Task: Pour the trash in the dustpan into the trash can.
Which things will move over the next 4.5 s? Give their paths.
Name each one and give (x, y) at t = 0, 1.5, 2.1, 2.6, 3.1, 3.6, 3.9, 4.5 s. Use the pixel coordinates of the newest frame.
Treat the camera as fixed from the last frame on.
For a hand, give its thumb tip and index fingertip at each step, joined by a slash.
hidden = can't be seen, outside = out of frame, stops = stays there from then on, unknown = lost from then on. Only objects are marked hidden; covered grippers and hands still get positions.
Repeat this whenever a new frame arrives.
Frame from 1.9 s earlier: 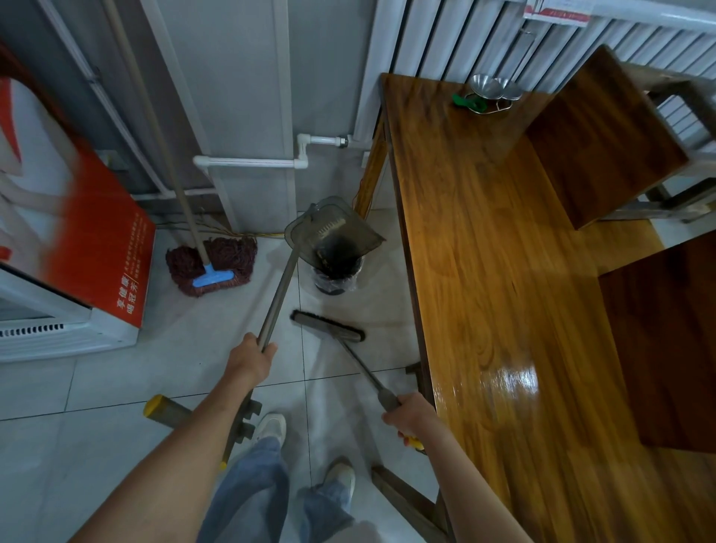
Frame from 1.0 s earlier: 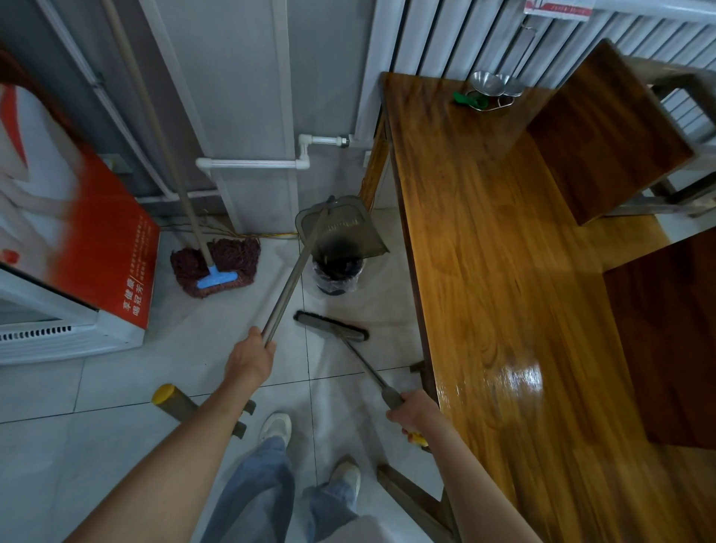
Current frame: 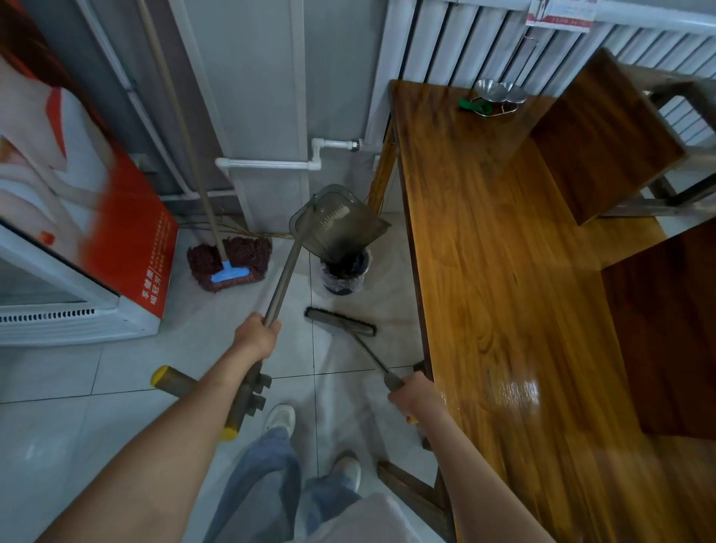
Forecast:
long-handled grey dustpan: (333, 224) (238, 400) (263, 457) (255, 445) (217, 501) outside (218, 534) (216, 443)
grey broom with yellow tip: (367, 349) (322, 511) (327, 541) (327, 527) (317, 537) (327, 538) (342, 542) (310, 473)
left hand: (278, 319)/(267, 329) (179, 503)/outside outside (236, 529)/outside (237, 448)/(236, 473) (235, 453)/(231, 457) (233, 452)/(218, 458) (233, 373)/(214, 364)
right hand: (394, 393)/(404, 389) outside outside outside outside outside/(390, 525) (387, 537)/(406, 508) (366, 441)/(381, 428)

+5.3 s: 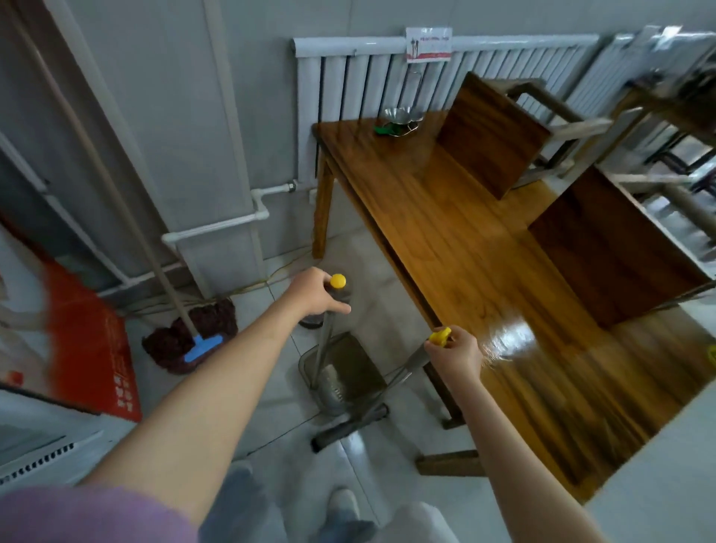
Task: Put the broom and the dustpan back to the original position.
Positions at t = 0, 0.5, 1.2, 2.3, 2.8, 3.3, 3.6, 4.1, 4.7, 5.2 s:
long-handled grey dustpan: (339, 372) (320, 357) (360, 317) (372, 307) (375, 308) (370, 308) (371, 308) (368, 309) (360, 308) (352, 310)
grey broom with yellow tip: (386, 392) (380, 375) (392, 347) (407, 336) (419, 331) (423, 326) (426, 320) (432, 303) (429, 303) (423, 306)
left hand: (354, 311)/(330, 299) (364, 301)/(372, 276) (405, 284)/(416, 282) (393, 253)/(393, 250) (394, 253)/(398, 251) (385, 250)/(389, 247) (387, 251)/(391, 248) (384, 251)/(388, 247) (383, 250)/(386, 249) (376, 246)/(380, 244)
right hand: (426, 339)/(435, 330) (428, 337)/(436, 336) (449, 328)/(451, 338) (466, 315)/(475, 319) (498, 295)/(508, 300) (506, 284)/(518, 289) (512, 275)/(524, 280) (512, 265)/(524, 269) (514, 259)/(534, 262) (500, 263)/(518, 265)

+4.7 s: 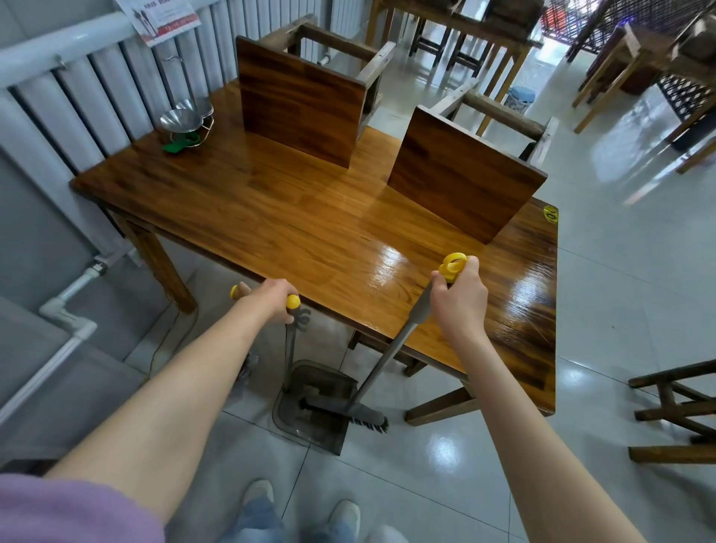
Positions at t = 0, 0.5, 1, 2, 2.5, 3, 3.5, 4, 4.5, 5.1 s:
long-handled grey dustpan: (312, 394) (307, 400) (310, 396) (312, 392) (313, 394) (312, 394) (316, 396) (313, 414) (305, 414) (305, 408)
grey broom with yellow tip: (386, 358) (382, 366) (375, 366) (366, 357) (369, 361) (378, 369) (388, 378) (376, 374) (367, 378) (366, 366)
left hand: (292, 315)/(295, 311) (281, 316)/(284, 310) (288, 308)/(291, 293) (300, 300)/(303, 277) (300, 302)/(298, 270) (305, 304)/(299, 267) (310, 289)/(292, 279) (322, 309)/(318, 293) (340, 311)/(336, 296) (340, 305)/(335, 290)
right hand: (436, 268)/(453, 261) (426, 279)/(441, 271) (414, 289)/(427, 286) (394, 313)/(412, 302) (400, 319)/(409, 311) (415, 327)/(423, 320) (412, 327)/(418, 320) (408, 317)/(417, 312) (395, 322)/(405, 316) (398, 312)/(402, 306)

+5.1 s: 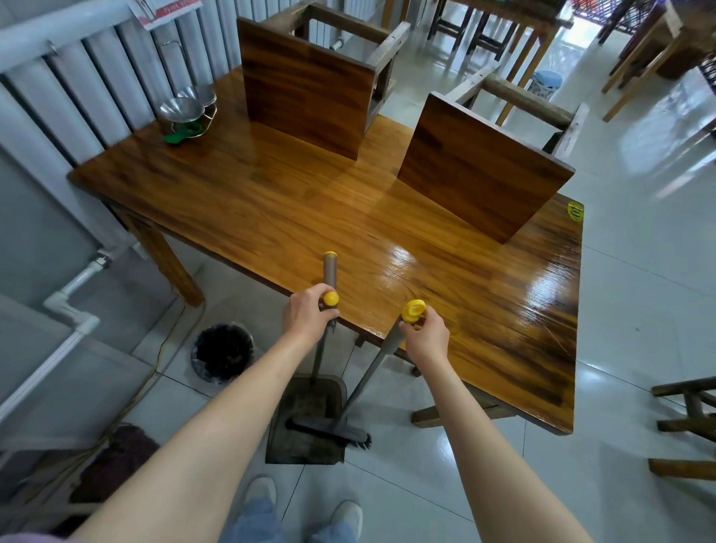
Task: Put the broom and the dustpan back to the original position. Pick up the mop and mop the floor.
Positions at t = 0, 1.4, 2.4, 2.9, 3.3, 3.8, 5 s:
grey broom with yellow tip: (365, 378) (347, 378) stops
maroon string mop with wooden handle: (110, 465) (110, 465) (110, 465) (110, 465) (110, 465) outside outside
left hand: (340, 310)/(335, 294) (291, 326)/(266, 288) outside outside outside outside outside
right hand: (402, 320)/(407, 313) (375, 336)/(400, 282) (25, 484)/outside outside outside outside outside

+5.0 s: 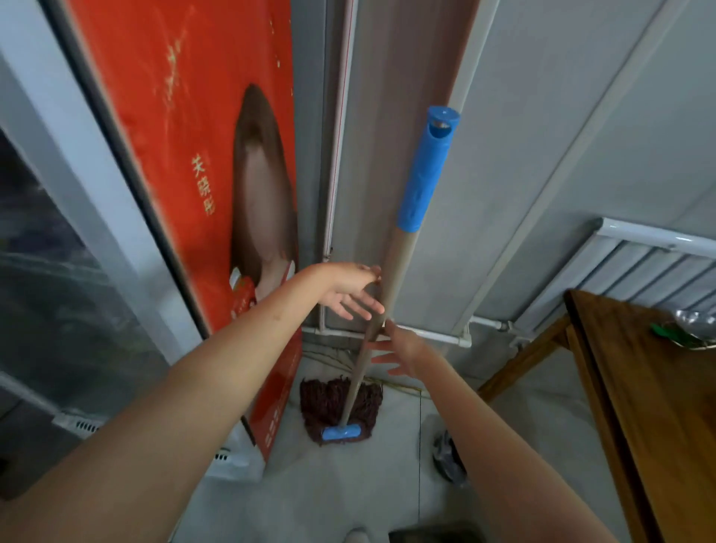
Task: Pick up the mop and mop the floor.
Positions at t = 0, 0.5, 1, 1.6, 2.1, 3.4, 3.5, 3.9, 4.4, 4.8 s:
maroon string mop with wooden handle: (378, 316) (355, 476) outside outside outside outside outside outside outside outside
left hand: (382, 270)/(382, 284) outside outside outside outside outside outside outside outside outside
right hand: (387, 319)/(372, 335) outside outside outside outside outside outside outside outside outside

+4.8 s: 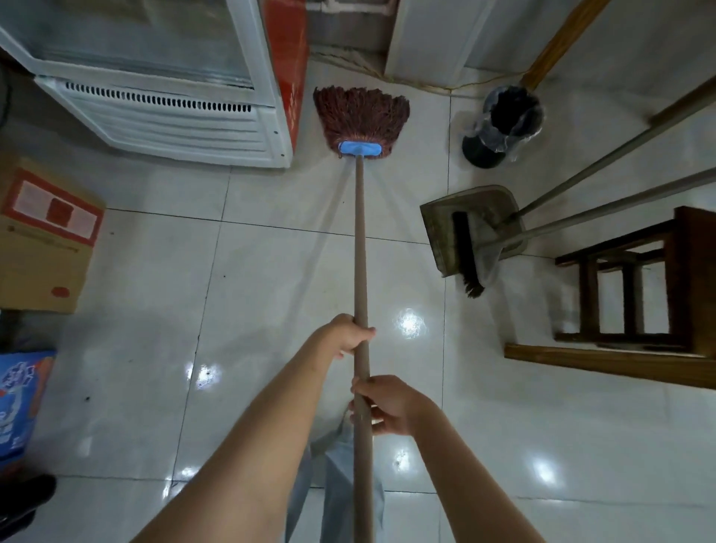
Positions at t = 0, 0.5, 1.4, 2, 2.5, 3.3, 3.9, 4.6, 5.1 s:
maroon string mop with wooden handle: (360, 286) (357, 322) (386, 380) (384, 379) (383, 389) (303, 466) outside outside outside
left hand: (375, 330)/(362, 334) (371, 356)/(361, 355) (404, 425)/(392, 417) (399, 427)/(396, 431) (396, 420)/(392, 425) (327, 471)/(320, 491) outside outside outside
right hand: (352, 383)/(351, 397) (345, 417)/(344, 425) (384, 495)/(384, 504) (382, 507)/(382, 533) (375, 507)/(379, 530) outside outside outside outside

